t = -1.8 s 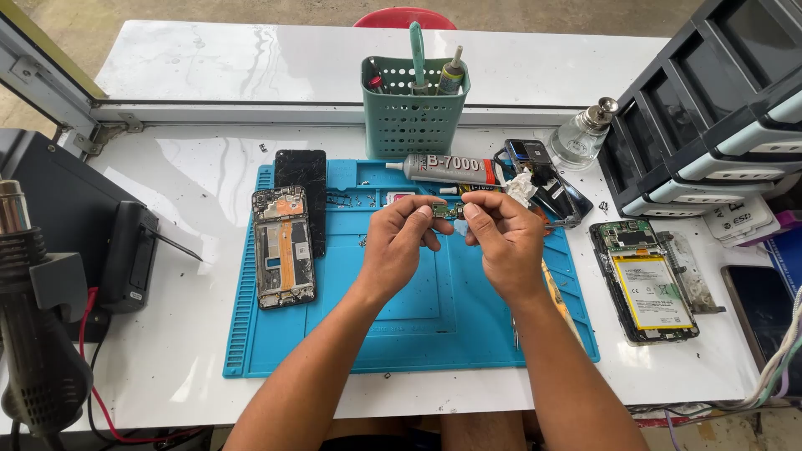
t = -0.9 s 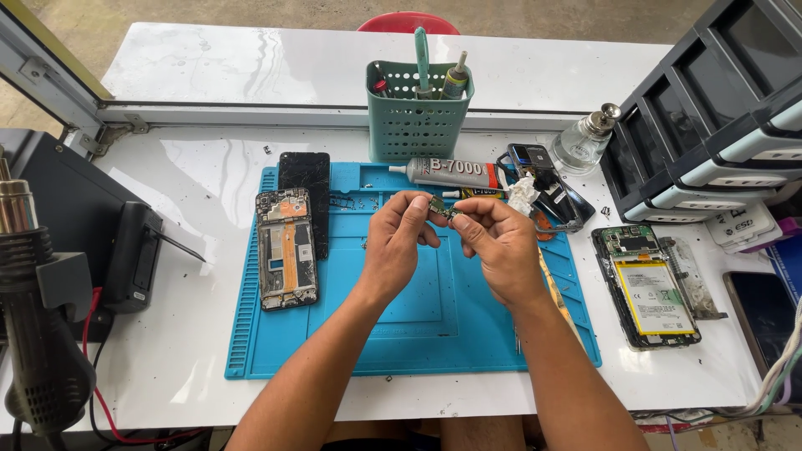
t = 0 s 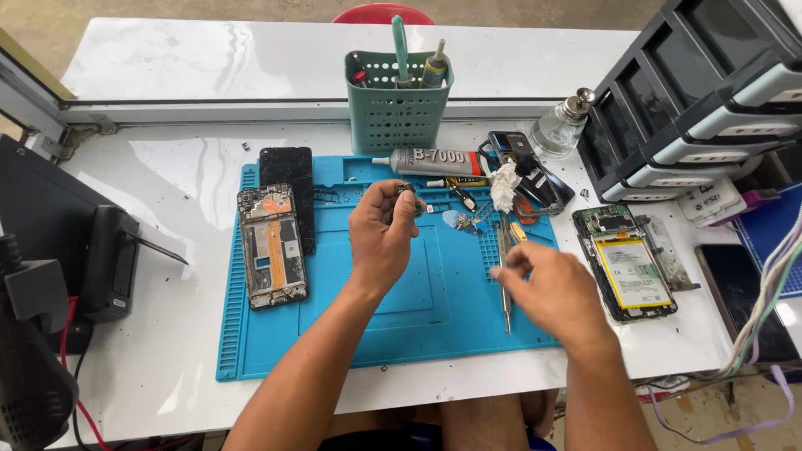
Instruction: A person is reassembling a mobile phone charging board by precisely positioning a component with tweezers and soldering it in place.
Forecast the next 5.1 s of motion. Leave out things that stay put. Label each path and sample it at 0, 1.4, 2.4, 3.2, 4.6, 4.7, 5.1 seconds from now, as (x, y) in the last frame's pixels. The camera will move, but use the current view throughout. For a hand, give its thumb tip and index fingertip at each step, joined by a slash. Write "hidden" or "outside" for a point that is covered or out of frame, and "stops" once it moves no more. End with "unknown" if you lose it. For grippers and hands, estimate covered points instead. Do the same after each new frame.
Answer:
metal tweezers: (505, 283) (451, 224) (453, 243) (458, 247) stops
left hand: (405, 193)/(412, 192) (388, 185)/(404, 181) (407, 191)/(417, 191) stops
right hand: (501, 271)/(504, 266) (459, 199)/(468, 206) (431, 213)/(421, 191) (431, 219)/(421, 195) stops

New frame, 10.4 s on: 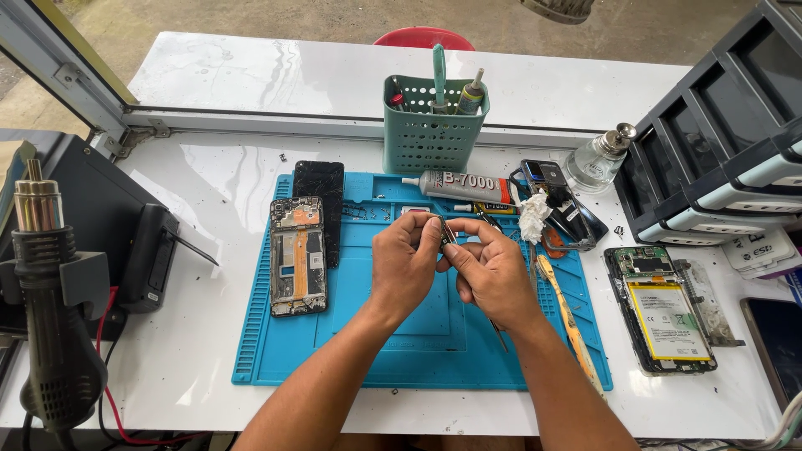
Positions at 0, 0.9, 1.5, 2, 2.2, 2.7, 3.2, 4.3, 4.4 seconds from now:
right hand: (449, 246)/(444, 224) (450, 246)/(449, 235) (454, 243)/(450, 241) (454, 244)/(451, 242) (454, 243)/(450, 243) (455, 241)/(450, 245) stops

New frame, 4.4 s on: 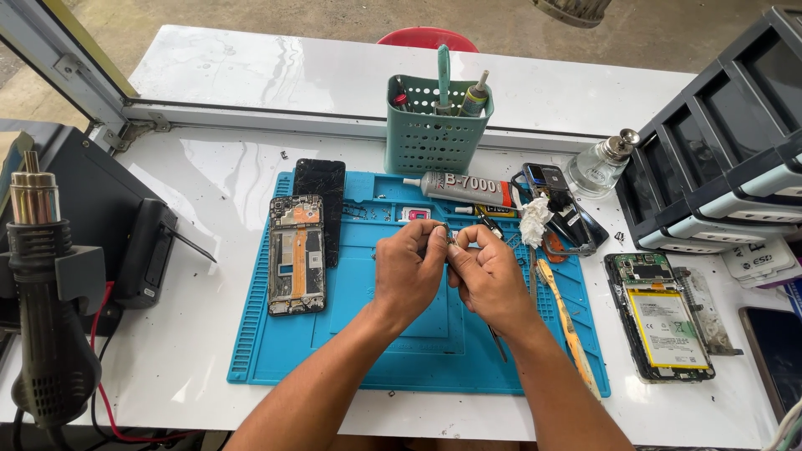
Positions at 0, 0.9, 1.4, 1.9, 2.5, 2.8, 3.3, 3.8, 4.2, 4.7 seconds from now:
right hand: (454, 246)/(449, 252) (454, 242)/(450, 251) (454, 243)/(451, 251) (452, 249)/(449, 250) (451, 246)/(450, 250) (452, 244)/(449, 249) (451, 243)/(448, 250) (452, 243)/(446, 247) (447, 244)/(444, 250) (457, 249)/(448, 234)

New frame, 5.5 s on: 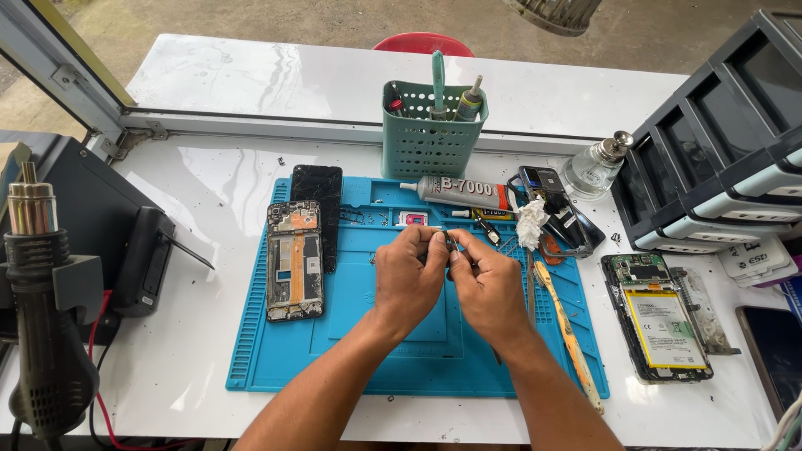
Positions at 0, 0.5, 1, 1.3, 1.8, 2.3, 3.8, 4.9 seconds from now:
metal tweezers: (475, 301) (475, 301) (480, 299) (483, 297) (485, 289) (506, 276) (513, 274) (515, 273)
left hand: (437, 231)/(447, 236) (438, 231)/(447, 235) (438, 234)/(446, 236) (433, 232)/(443, 232) (425, 226)/(440, 225) (421, 223)/(437, 224) (427, 226)/(440, 228) (429, 229)/(442, 230)
right hand: (456, 254)/(444, 232) (456, 249)/(444, 229) (462, 248)/(449, 229) (468, 247)/(455, 225) (473, 240)/(465, 219) (499, 227)/(495, 210) (506, 230)/(510, 203) (515, 217)/(501, 229)

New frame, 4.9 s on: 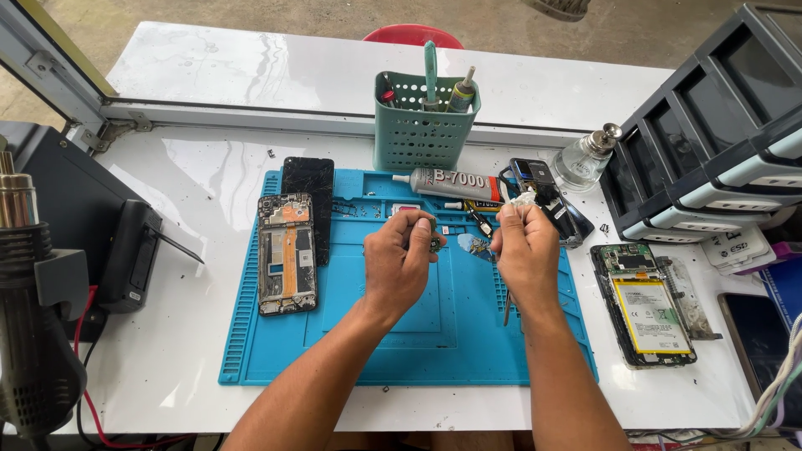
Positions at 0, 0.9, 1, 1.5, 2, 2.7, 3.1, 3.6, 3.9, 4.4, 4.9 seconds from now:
small green charging circuit board: (435, 239) (437, 240) (436, 242) (437, 237) (441, 231) (435, 220) (436, 221) (438, 223) stops
metal tweezers: (509, 263) (527, 256) (527, 254) (550, 262) (525, 317) (517, 318) (502, 315) (502, 315) (508, 307) (524, 307) (523, 305)
left hand: (423, 220)/(436, 221) (427, 222)/(438, 224) (427, 222)/(438, 224) (429, 224)/(440, 223) (436, 227)/(442, 213) (433, 226)/(429, 200) (434, 227)/(431, 199) (439, 228)/(432, 204) (437, 229)/(433, 206) (439, 232)/(436, 207) (442, 234)/(440, 208)
right hand: (508, 207)/(494, 219) (533, 207)/(522, 197) (529, 213)/(523, 199) (585, 198)/(562, 188) (514, 265)/(522, 247) (505, 275)/(517, 242) (533, 269)/(547, 242) (497, 311)/(517, 311) (512, 318)/(518, 324) (515, 305)/(531, 298) (558, 334)/(558, 312)

